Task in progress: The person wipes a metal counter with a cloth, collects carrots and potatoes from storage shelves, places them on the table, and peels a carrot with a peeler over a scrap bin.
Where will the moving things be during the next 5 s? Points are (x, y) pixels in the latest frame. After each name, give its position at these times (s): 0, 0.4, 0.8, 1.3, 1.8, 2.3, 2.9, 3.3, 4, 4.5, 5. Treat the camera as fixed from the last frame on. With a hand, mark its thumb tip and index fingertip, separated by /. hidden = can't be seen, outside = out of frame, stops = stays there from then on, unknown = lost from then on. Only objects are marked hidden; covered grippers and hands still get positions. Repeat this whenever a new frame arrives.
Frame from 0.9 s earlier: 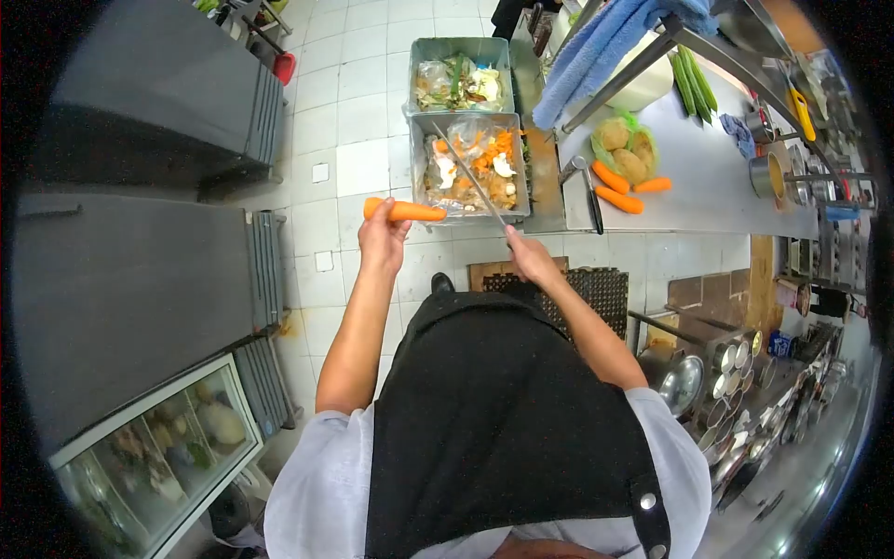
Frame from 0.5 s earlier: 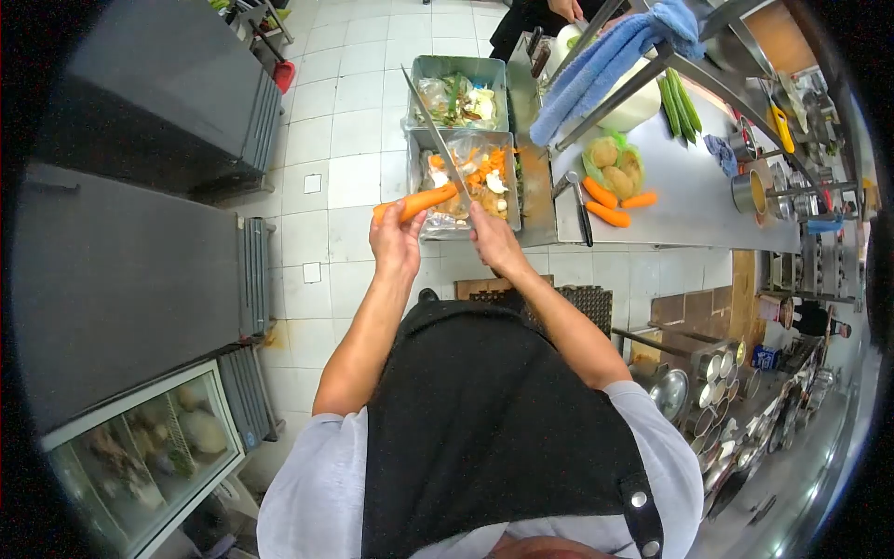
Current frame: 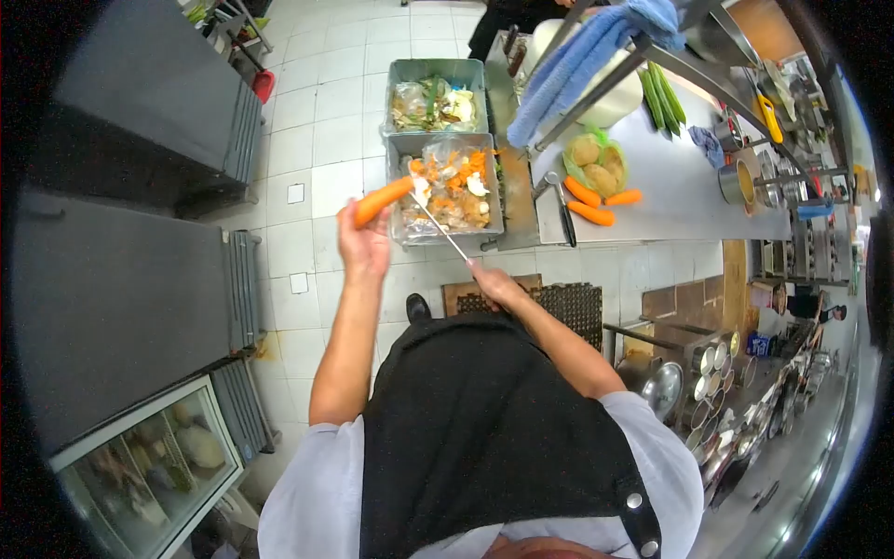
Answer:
long orange carrot: (383, 200) (397, 266) (476, 285) (440, 291) (409, 239) (403, 219) (427, 212) (423, 213) (421, 207) stops
long black-handled knife: (448, 239) (614, 271) (675, 197) stops
black-handled metal peeler: (564, 218) (564, 218) (564, 218) (564, 225) (464, 240) (417, 232) (449, 189) (453, 189) (450, 189) (451, 209) (453, 185)
left hand: (348, 203)/(357, 202) (383, 265)/(389, 265) (464, 282)/(475, 283) (440, 292)/(442, 282) (394, 235)/(412, 230) (389, 217)/(404, 210) (413, 209)/(429, 209) (409, 208)/(425, 210) (408, 202)/(423, 204) (415, 197)/(429, 199) (415, 198)/(428, 199)
right hand: (470, 261)/(485, 293) (614, 283)/(618, 296) (673, 227)/(677, 229) (569, 227)/(567, 214) (462, 238)/(454, 233) (428, 233)/(428, 228) (456, 188)/(460, 198) stops

